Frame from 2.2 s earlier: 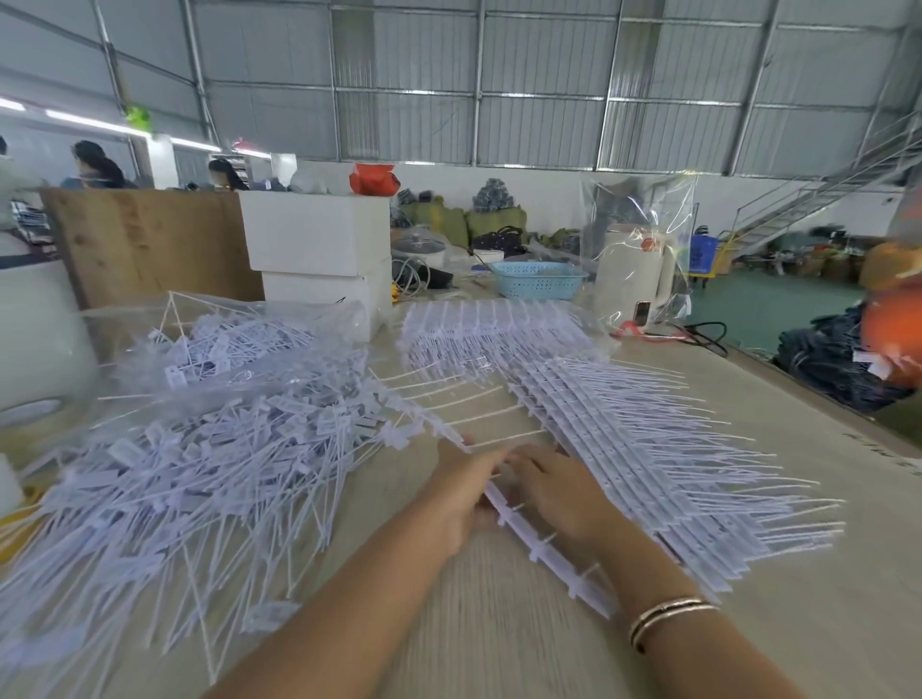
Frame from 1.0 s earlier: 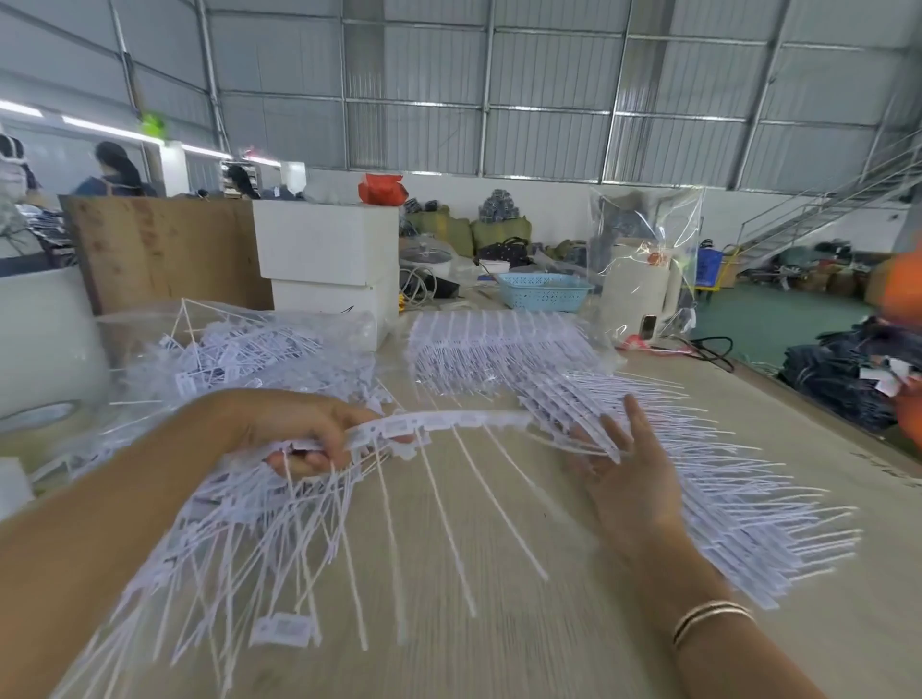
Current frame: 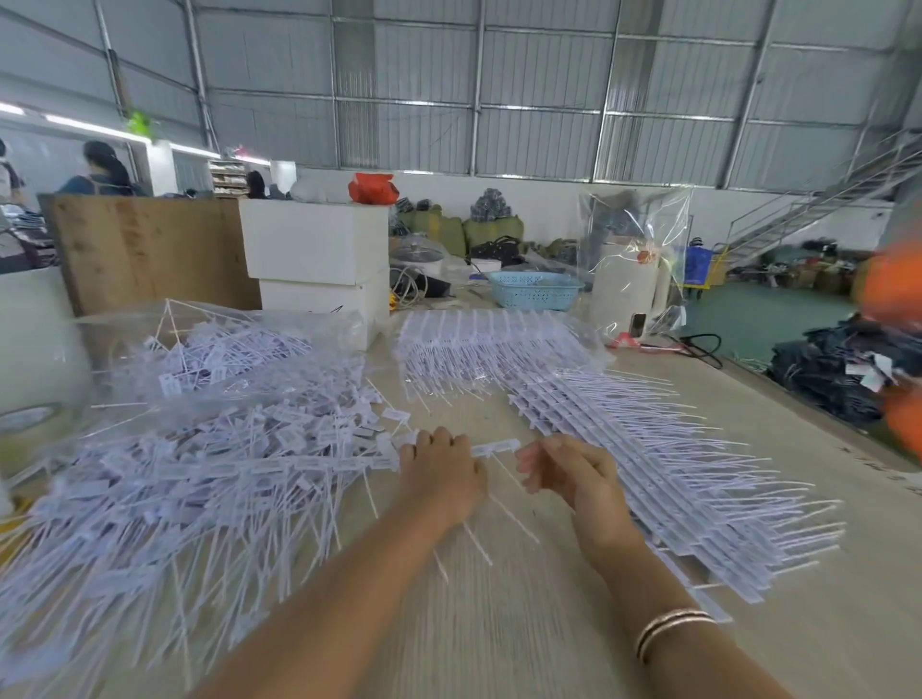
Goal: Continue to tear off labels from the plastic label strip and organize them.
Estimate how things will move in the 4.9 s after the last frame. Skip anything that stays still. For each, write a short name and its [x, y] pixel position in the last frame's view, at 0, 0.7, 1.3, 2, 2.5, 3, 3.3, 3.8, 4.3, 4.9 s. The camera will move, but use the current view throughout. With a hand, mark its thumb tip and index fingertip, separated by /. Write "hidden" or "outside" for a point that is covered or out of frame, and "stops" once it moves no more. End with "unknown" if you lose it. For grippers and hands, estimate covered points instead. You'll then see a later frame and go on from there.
white plastic label strip: [353, 464] [348, 488] [343, 492] [343, 490] [342, 485] [334, 478] [335, 479] [343, 471] [327, 466] [348, 476]
left hand: [477, 452]/[463, 442] [478, 449]/[475, 488] [462, 452]/[470, 486] [459, 444]/[478, 471] [463, 447]/[478, 477] [455, 434]/[471, 481] [455, 435]/[471, 482] [458, 437]/[475, 493] [432, 419]/[455, 467] [458, 467]/[475, 450]
right hand: [535, 440]/[516, 463] [487, 466]/[484, 485] [476, 474]/[476, 495] [481, 460]/[471, 479] [468, 471]/[463, 500] [461, 462]/[452, 485] [464, 469]/[449, 486] [462, 469]/[469, 500] [483, 452]/[474, 481] [470, 463]/[474, 503]

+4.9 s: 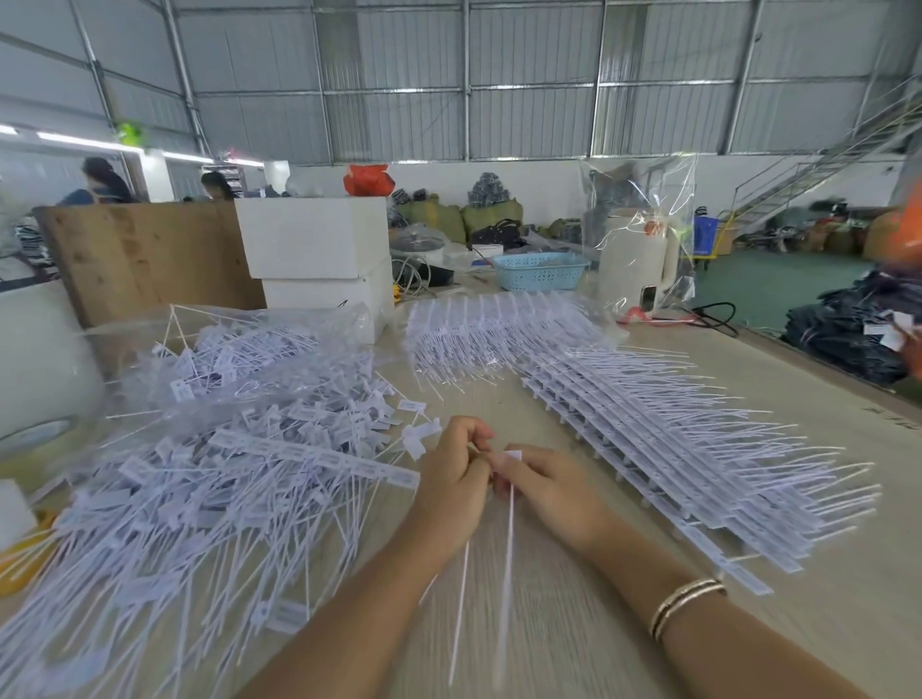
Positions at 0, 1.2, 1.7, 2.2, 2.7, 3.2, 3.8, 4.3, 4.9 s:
white plastic label strip: [367, 468] [380, 470] [378, 470] [376, 466] [367, 458] [372, 466] [385, 458] [381, 475] [368, 467]
left hand: [477, 453]/[495, 435] [471, 428]/[486, 476] [469, 426]/[481, 470] [474, 429]/[492, 483] [457, 415]/[472, 469] [472, 444]/[486, 433] [484, 437]/[485, 465] [468, 436]/[471, 476] [434, 426]/[449, 462]
right hand: [491, 448]/[498, 488] [484, 451]/[481, 470] [483, 458]/[478, 488] [483, 461]/[485, 496] [501, 453]/[504, 488] [506, 428]/[514, 462] [488, 459]/[498, 488] [479, 463]/[480, 482] [527, 432]/[520, 457]

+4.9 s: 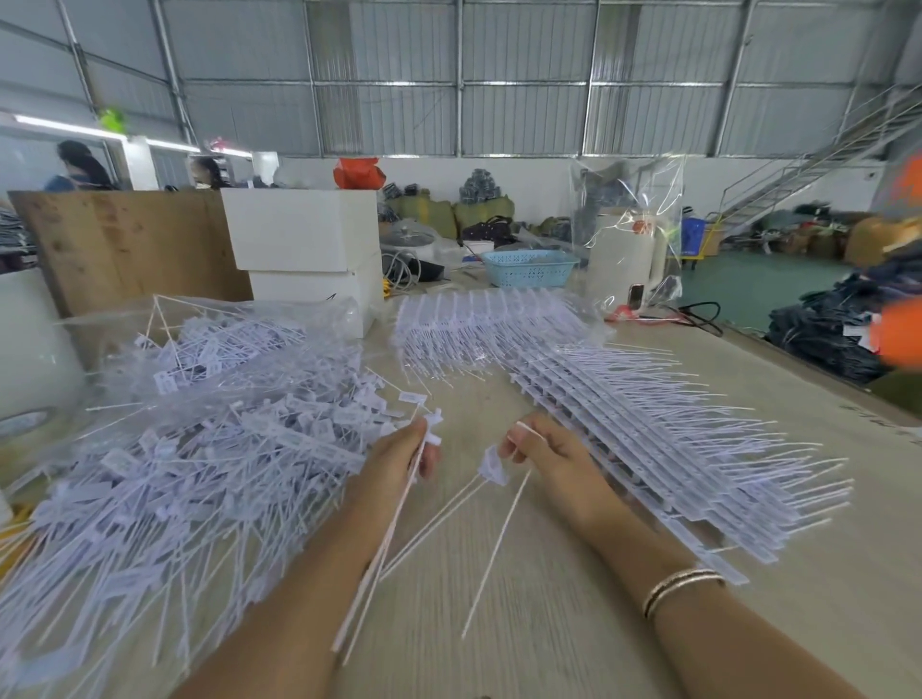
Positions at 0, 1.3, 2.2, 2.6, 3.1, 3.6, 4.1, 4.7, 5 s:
white plastic label strip: [353, 461] [375, 456] [363, 467] [371, 458] [387, 457] [389, 462] [393, 467] [391, 463] [362, 461]
left hand: [420, 420]/[434, 456] [472, 434]/[456, 464] [430, 430]/[449, 442] [444, 433]/[462, 416] [464, 431]/[460, 458] [457, 429]/[442, 468] [455, 416]/[447, 459] [463, 425]/[453, 468] [436, 405]/[439, 450]
right hand: [513, 427]/[505, 451] [474, 471]/[480, 489] [504, 435]/[502, 422] [454, 445]/[465, 466] [476, 450]/[481, 474] [468, 454]/[464, 478] [476, 435]/[466, 457] [466, 460]/[473, 492] [496, 434]/[493, 460]

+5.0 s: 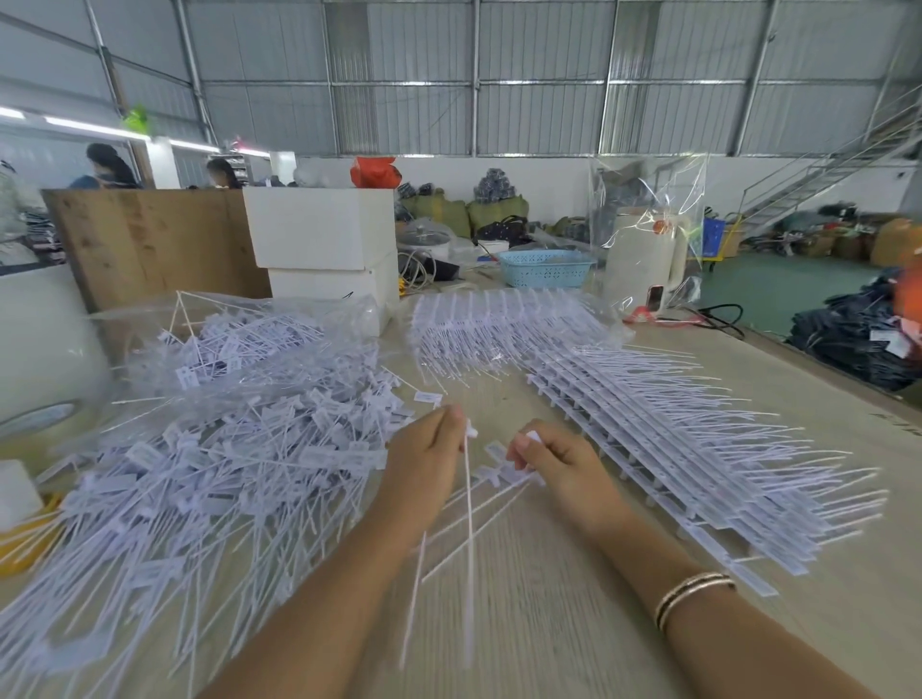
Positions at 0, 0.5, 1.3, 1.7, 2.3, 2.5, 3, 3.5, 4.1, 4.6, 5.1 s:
white plastic label strip: [382, 458] [405, 453] [442, 453] [442, 456] [416, 455] [433, 453] [459, 453] [459, 444] [402, 425] [469, 437] [498, 441]
left hand: [456, 404]/[459, 450] [472, 441]/[499, 398] [486, 436]/[473, 446] [481, 422]/[474, 462] [466, 429]/[480, 418] [493, 438]/[494, 418] [489, 434]/[482, 453] [478, 419]/[487, 439] [403, 396]/[422, 398] [480, 434]/[493, 405] [479, 425]/[471, 458]
right hand: [515, 434]/[513, 461] [503, 444]/[492, 463] [485, 460]/[492, 477] [491, 444]/[478, 458] [528, 428]/[535, 405] [498, 436]/[487, 465] [486, 457]/[486, 479] [491, 440]/[482, 456] [548, 411]/[535, 425] [499, 437]/[486, 469] [519, 420]/[528, 449]

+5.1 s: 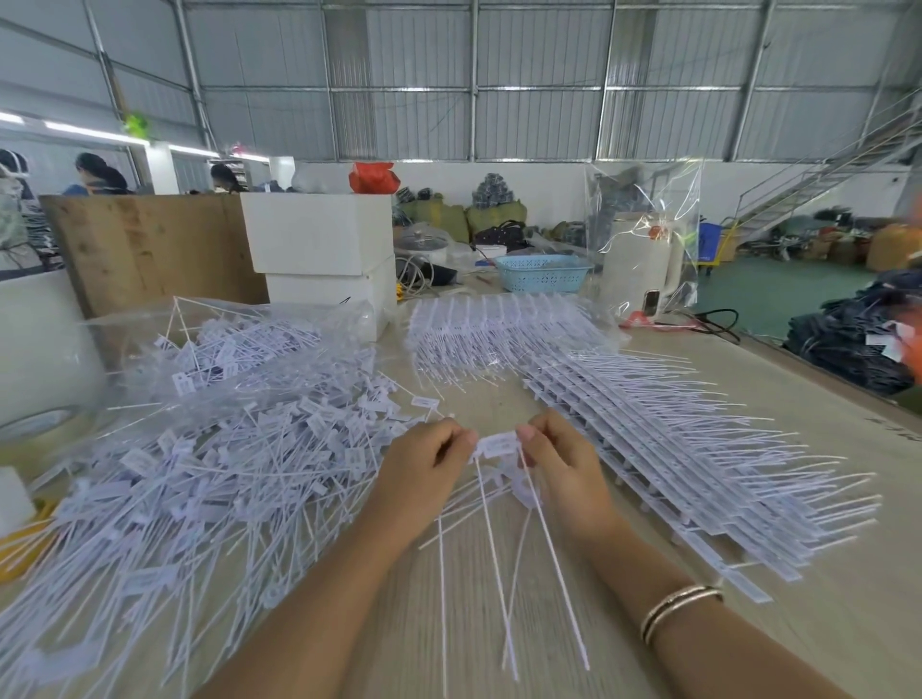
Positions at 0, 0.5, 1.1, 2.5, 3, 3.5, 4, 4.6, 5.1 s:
white plastic label strip: [493, 447] [476, 460] [417, 429] [482, 463] [484, 450] [433, 419] [504, 426] hidden hidden
bunch of white plastic labels: [511, 478] [511, 478] [511, 478] [511, 478] [511, 478] [511, 478] [511, 478] [510, 472] [426, 395]
left hand: [474, 430]/[466, 463] [480, 434]/[463, 474] [420, 402]/[428, 440] [483, 446]/[485, 473] [483, 428]/[474, 482] [434, 400]/[437, 437] [524, 433]/[506, 434] [480, 499]/[460, 489] [390, 442]/[389, 402]
right hand: [513, 426]/[522, 454] [484, 449]/[490, 476] [551, 407]/[537, 423] [479, 461]/[484, 478] [486, 446]/[494, 474] [532, 407]/[520, 421] [551, 411]/[541, 397] [597, 404]/[566, 396] [600, 405]/[568, 396]

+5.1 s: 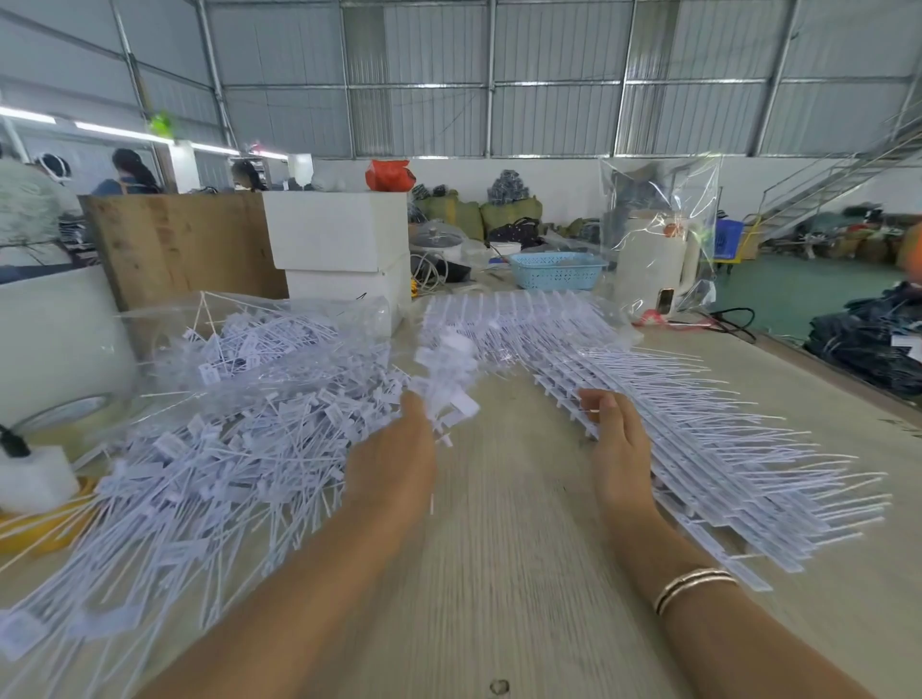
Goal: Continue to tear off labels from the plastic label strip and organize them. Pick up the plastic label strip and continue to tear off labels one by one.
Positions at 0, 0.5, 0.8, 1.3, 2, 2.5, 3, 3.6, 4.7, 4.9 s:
bunch of white plastic labels: [439, 386] [364, 403] [356, 416] stops
white plastic label strip: [628, 471] [628, 471] [628, 471] [600, 452] [503, 473] [431, 358] [418, 415] [381, 465] [331, 482] [338, 481]
single white plastic label: hidden hidden hidden hidden hidden hidden hidden hidden [540, 440] [526, 465]
left hand: [404, 432]/[404, 394] [415, 423]/[378, 401] [554, 490]/[537, 479] [559, 460]/[580, 460] [500, 415]/[494, 407] [411, 358]/[436, 376] [433, 394]/[433, 428] [523, 442]/[512, 467] [486, 424]/[494, 464] [479, 436]/[502, 438]
right hand: [609, 399]/[577, 390] [588, 405]/[564, 402] [594, 447]/[579, 425] [595, 453]/[580, 440] [570, 409]/[561, 423] [641, 384]/[616, 394] [556, 446]/[539, 451] [540, 463]/[526, 450] [528, 427]/[518, 435] [518, 437]/[502, 419]

